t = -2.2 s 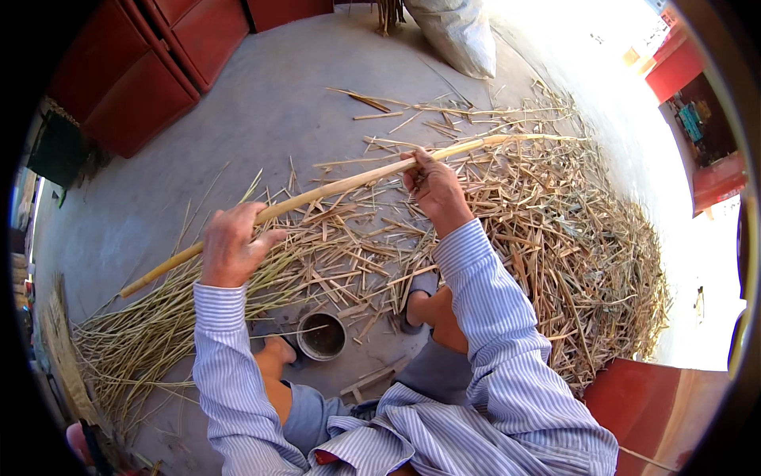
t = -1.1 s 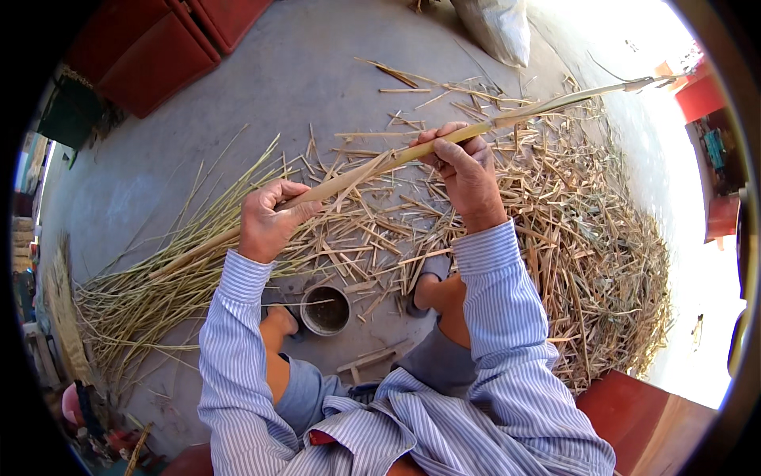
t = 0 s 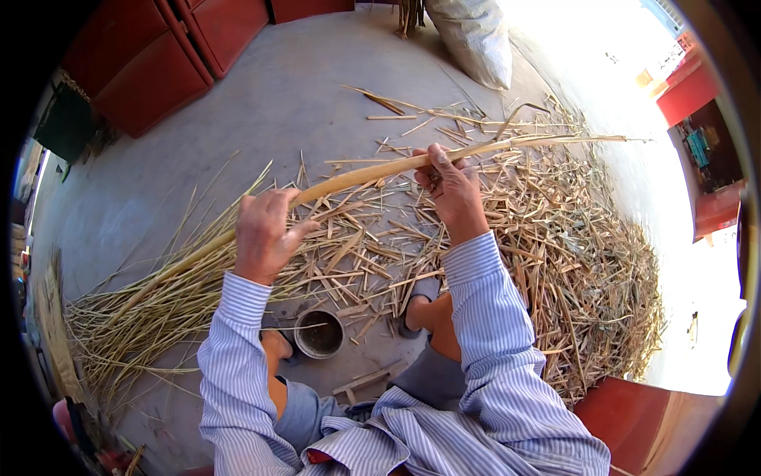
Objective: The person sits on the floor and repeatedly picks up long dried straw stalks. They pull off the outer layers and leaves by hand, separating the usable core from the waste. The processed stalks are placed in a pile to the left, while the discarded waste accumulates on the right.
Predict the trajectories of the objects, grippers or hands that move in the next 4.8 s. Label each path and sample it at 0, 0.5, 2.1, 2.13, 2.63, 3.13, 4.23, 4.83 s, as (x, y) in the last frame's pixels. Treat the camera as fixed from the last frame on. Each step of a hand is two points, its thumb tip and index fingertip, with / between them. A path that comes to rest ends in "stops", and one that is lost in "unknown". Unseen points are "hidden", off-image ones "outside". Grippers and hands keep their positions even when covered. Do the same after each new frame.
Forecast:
thick long straw stalk: (357, 177) (358, 182) (362, 200) (360, 201) (364, 192) (360, 201) (341, 203) (233, 255)
left hand: (307, 220)/(291, 197) (310, 212)/(296, 197) (320, 219)/(313, 215) (318, 218)/(311, 214) (340, 218)/(328, 194) (245, 262)/(234, 243) (336, 223)/(322, 206) (279, 235)/(276, 237)
right hand: (439, 145)/(432, 150) (449, 142)/(440, 149) (456, 153)/(445, 149) (456, 153)/(446, 150) (468, 150)/(457, 148) (482, 153)/(473, 158) (449, 153)/(442, 157) (519, 151)/(513, 150)

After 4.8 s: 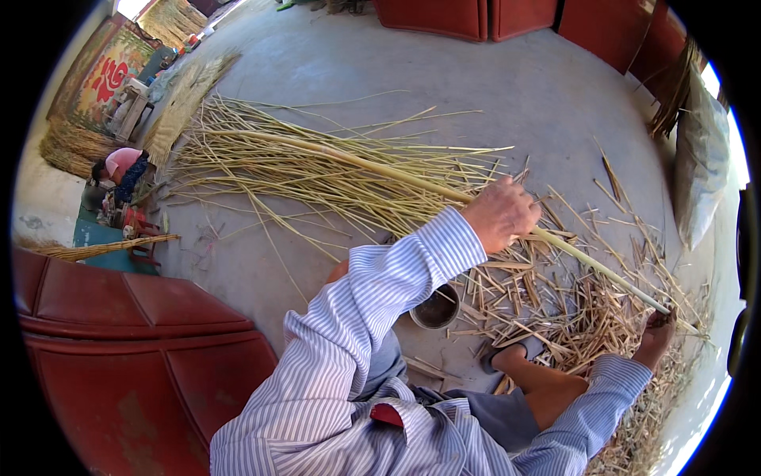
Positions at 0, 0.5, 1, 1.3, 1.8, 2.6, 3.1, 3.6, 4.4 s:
thick long straw stalk: (440, 190) (570, 224) (578, 231) (561, 245) (589, 238) (604, 266) (578, 264) (606, 264) (572, 261)
left hand: (516, 217)/(515, 217) (549, 230)/(548, 215) (546, 231)/(544, 214) (549, 162)/(537, 155) (550, 226)/(548, 216) (577, 264)/(569, 256) (577, 189)/(562, 166) (582, 255)/(577, 250) (611, 196)/(602, 187)
right hand: (673, 308)/(670, 304) (612, 231)/(599, 228) (644, 245)/(634, 245) (645, 266)/(637, 266) (658, 270)/(649, 266) (655, 289)/(650, 285) (656, 304)/(649, 300) (678, 315)/(678, 303) (653, 293)/(645, 293)

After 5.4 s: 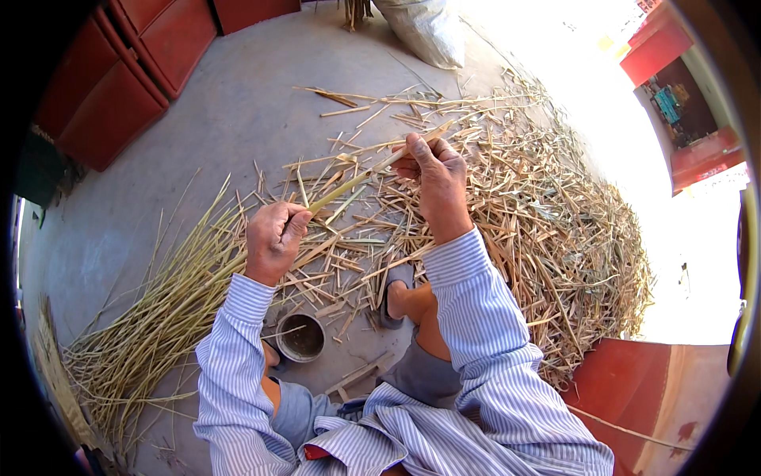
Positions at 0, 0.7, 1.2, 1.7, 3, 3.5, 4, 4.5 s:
thick long straw stalk: (309, 211) (280, 231) (291, 221) (286, 222) (304, 221) (308, 226) (328, 210) (239, 265)
left hand: (311, 214)/(302, 214) (304, 221)/(286, 226) (302, 220)/(284, 223) (285, 225)/(270, 240) (344, 212)/(324, 190) (315, 167)/(291, 160) (354, 196)/(345, 193) (345, 218)/(320, 196)
right hand: (416, 135)/(409, 144) (386, 157)/(375, 157) (378, 159)/(371, 151) (373, 164)/(361, 156) (410, 140)/(393, 147) (414, 150)/(393, 160) (402, 148)/(384, 161) (407, 140)/(393, 152)

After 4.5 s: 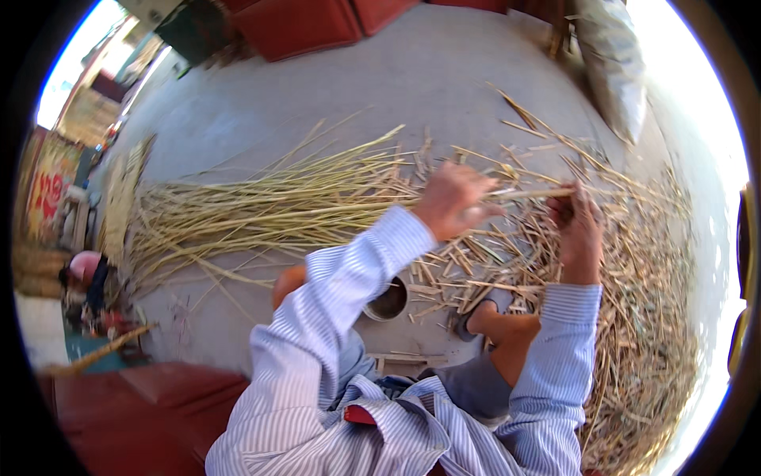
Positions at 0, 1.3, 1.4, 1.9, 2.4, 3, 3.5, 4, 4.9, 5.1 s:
thick long straw stalk: (410, 199) (340, 241) (342, 236) (265, 216) (265, 200) hidden hidden hidden hidden hidden
thin long straw stalk: (549, 167) (549, 167) (549, 167) (549, 167) (549, 167) (549, 167) (496, 128) (552, 157) (473, 142) (444, 147)
left hand: (505, 217)/(491, 188) (560, 272)/(562, 265) (558, 278)/(559, 273) (409, 205)/(401, 201) (376, 243)/(380, 233) (367, 257)/(369, 239) (369, 252)/(372, 237) (425, 207)/(435, 179) (366, 171)/(352, 164) (405, 171)/(398, 157)
right hand: (580, 183)/(564, 187) (702, 261)/(699, 257) (693, 266)/(689, 261) (544, 177)/(539, 185) (430, 171)/(427, 178) (490, 200)/(491, 202) (477, 179)/(479, 170) (478, 187)/(477, 183) (570, 158)/(560, 155) (497, 152)/(489, 154)

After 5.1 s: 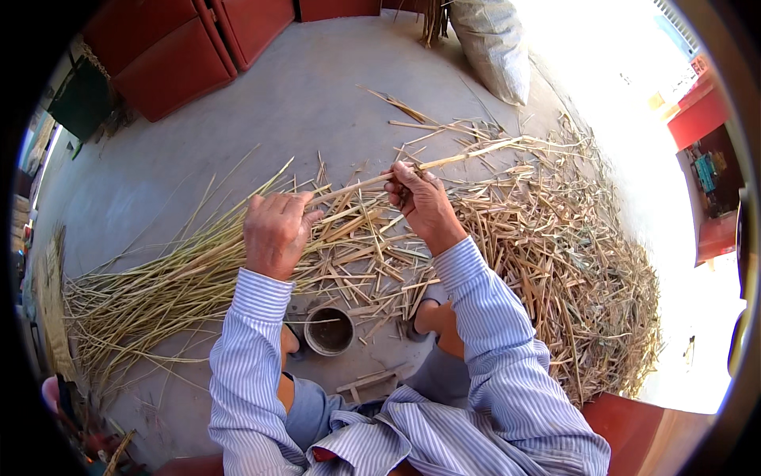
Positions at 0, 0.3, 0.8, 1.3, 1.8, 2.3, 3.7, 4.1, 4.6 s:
thin long straw stalk: (357, 186) (358, 181) (358, 189) (357, 188) (353, 187) (372, 183) (362, 187) (359, 183) (354, 189)
left hand: (317, 210)/(307, 198) (288, 190)/(280, 192) (313, 202)/(301, 202) (346, 196)/(333, 186) (317, 213)/(308, 199) (325, 188)/(306, 172) (316, 218)/(308, 214) (327, 208)/(320, 195) (254, 174)/(248, 176)
right hand: (403, 163)/(395, 167) (417, 154)/(412, 162) (403, 153)/(399, 169) (384, 159)/(383, 176) (419, 152)/(414, 163) (418, 159)/(413, 163) (419, 151)/(410, 153) (420, 145)/(414, 156) (424, 148)/(418, 162)

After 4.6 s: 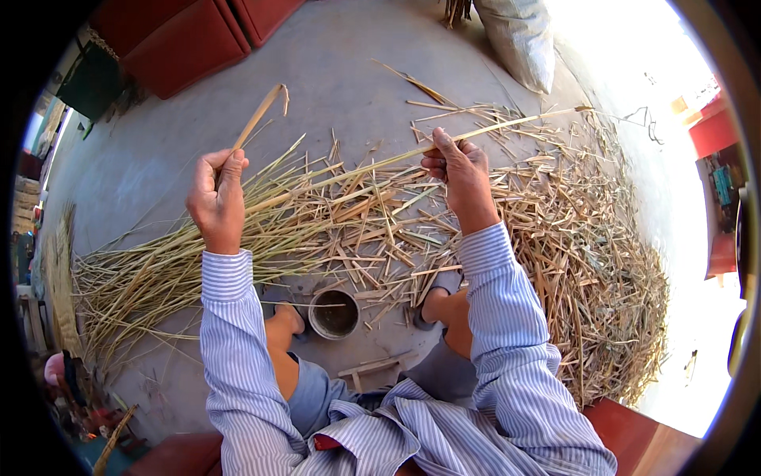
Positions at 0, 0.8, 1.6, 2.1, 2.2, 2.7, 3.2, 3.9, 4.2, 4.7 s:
thin long straw stalk: (363, 170) (362, 170) (356, 169) (316, 203) (329, 191) (347, 168) (327, 176) (255, 219) (235, 242) (244, 240)
left hand: (251, 153)/(245, 155) (330, 191)/(320, 189) (347, 183)/(335, 177) (356, 188)/(342, 186) (354, 184)/(337, 185) (305, 188)/(297, 200) (311, 188)/(301, 187) (272, 210)/(260, 211) (274, 227)/(269, 224) (277, 228)/(265, 230)
right hand: (439, 129)/(432, 143) (427, 136)/(419, 139) (401, 145)/(390, 145) (402, 151)/(393, 157) (403, 149)/(393, 154) (419, 141)/(409, 131) (448, 131)/(439, 129) (392, 249)/(392, 256) (345, 329)/(342, 323) (334, 332)/(336, 329)

